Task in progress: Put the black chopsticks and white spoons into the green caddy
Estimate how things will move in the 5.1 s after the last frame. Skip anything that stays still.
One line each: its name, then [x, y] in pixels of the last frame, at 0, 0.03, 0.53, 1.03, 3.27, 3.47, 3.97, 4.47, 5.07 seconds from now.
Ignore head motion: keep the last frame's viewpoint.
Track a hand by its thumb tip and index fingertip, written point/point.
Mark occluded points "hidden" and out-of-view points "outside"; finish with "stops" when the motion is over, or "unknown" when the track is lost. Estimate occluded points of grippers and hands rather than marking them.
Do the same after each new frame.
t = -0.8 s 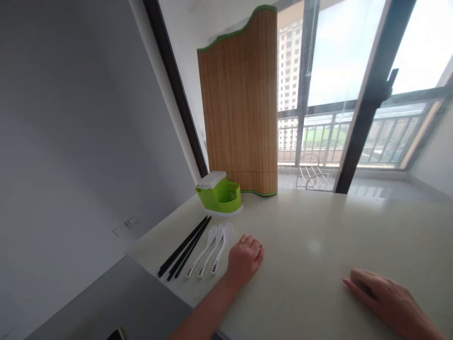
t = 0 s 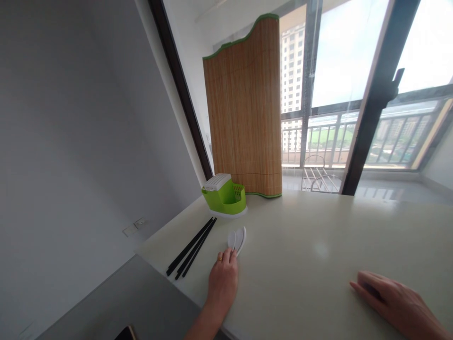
green plastic caddy: [225, 197] [225, 197] [225, 197] [225, 197] [225, 197] [225, 197] [225, 197] [229, 195] [302, 221]
white plastic spoon: [230, 246] [234, 246] [341, 298] [365, 314] stops
white plastic spoon: [236, 245] [240, 246] [354, 303] [384, 323] stops
white plastic spoon: [242, 244] [247, 246] [370, 310] [396, 330] stops
pair of black chopsticks: [190, 246] [190, 246] [190, 246] [190, 246] [338, 296] stops
pair of black chopsticks: [194, 248] [194, 248] [194, 248] [194, 248] [348, 298] [355, 297] stops
pair of black chopsticks: [199, 248] [199, 248] [199, 248] [199, 248] [353, 300] [363, 300] stops
left hand: [231, 262]/[237, 253] [236, 264]/[241, 255] [337, 305]/[339, 304] unknown
right hand: [352, 286]/[368, 299] [352, 287]/[369, 299] [364, 273]/[362, 266] [354, 284]/[350, 282] [357, 283]/[340, 272] [357, 282]/[341, 275] [355, 281]/[342, 278] stops

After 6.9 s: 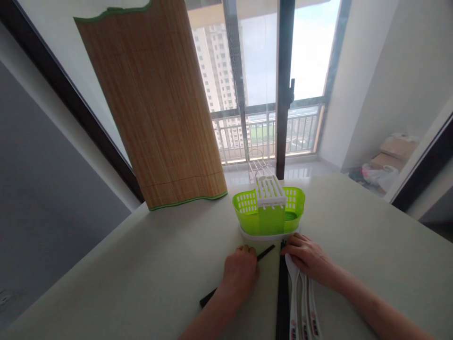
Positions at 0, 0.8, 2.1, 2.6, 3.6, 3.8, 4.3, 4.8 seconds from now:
pair of black chopsticks: [237, 275] [228, 263] [218, 168] [252, 190] stops
pair of black chopsticks: [281, 290] [281, 290] [281, 290] [281, 290] [281, 290] [281, 287] [245, 269] [239, 265]
left hand: [251, 264]/[254, 260] [239, 256]/[243, 257] [223, 172]/[222, 167] [252, 187]/[253, 185] [260, 245]/[264, 241] [279, 276]/[277, 271] [256, 265]/[259, 261] [249, 261]/[253, 261]

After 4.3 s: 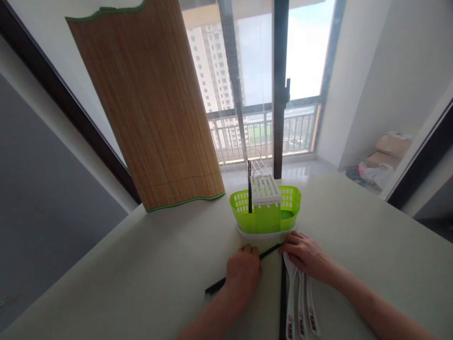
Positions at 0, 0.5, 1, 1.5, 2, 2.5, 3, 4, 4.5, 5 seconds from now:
pair of black chopsticks: [243, 268] [237, 265] [237, 246] [238, 239] [236, 233] [175, 185] [243, 185] [247, 187] stops
pair of black chopsticks: [284, 290] [284, 290] [284, 290] [284, 290] [284, 290] [284, 290] [284, 290] [284, 290] [240, 263] [235, 259]
left hand: [254, 264]/[257, 260] [246, 261]/[251, 260] [239, 231]/[238, 228] [244, 237]/[242, 234] [238, 233]/[240, 229] [194, 187]/[192, 180] [245, 179]/[244, 181] [272, 254]/[270, 255] [249, 257]/[255, 256] [242, 252]/[249, 253]

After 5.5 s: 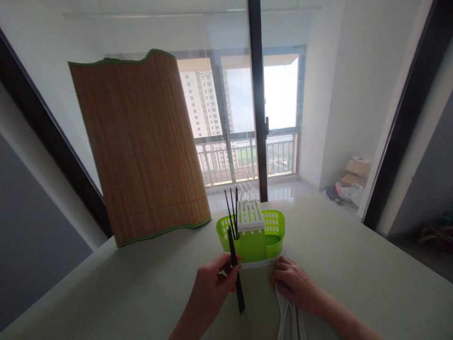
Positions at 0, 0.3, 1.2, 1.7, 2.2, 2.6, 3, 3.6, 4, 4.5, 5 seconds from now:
white plastic spoon: [282, 313] [282, 313] [282, 313] [282, 313] [281, 329] [268, 318] [266, 293] [264, 287] [213, 243] [219, 220] [227, 224]
pair of black chopsticks: [236, 269] [226, 255] [227, 214] [231, 216] stops
left hand: [239, 266]/[241, 261] [227, 257]/[231, 253] [228, 216]/[229, 214] [231, 234]/[230, 228] [286, 333]/[278, 339] [269, 320]/[266, 326] [266, 302]/[266, 311] [264, 293]/[264, 289] [210, 239]/[208, 238] [214, 210]/[212, 214] [217, 219]/[213, 212]
right hand: [279, 284]/[273, 288] [278, 283]/[274, 289] [276, 282]/[274, 289] [275, 280]/[269, 279] [275, 280]/[270, 278] [274, 281]/[270, 278] [276, 271]/[271, 262] [273, 281]/[267, 277] [279, 273]/[271, 270] [278, 269]/[274, 271] [280, 266]/[277, 268]

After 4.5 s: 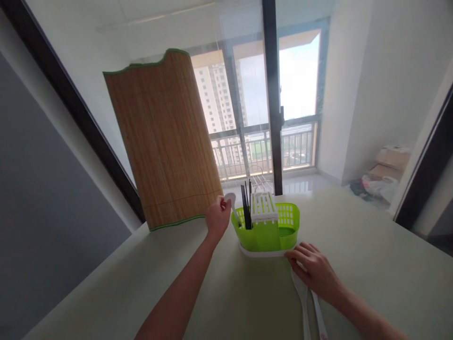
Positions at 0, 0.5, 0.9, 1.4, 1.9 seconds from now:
left hand: [229, 201]/[227, 205] [232, 209]/[228, 203] [264, 258]/[264, 257] [272, 269]/[272, 267] [289, 285]/[289, 288]
right hand: [291, 259]/[287, 261] [293, 257]/[290, 258] [293, 260]/[295, 262] [294, 265]/[297, 267] [289, 262]/[291, 268]

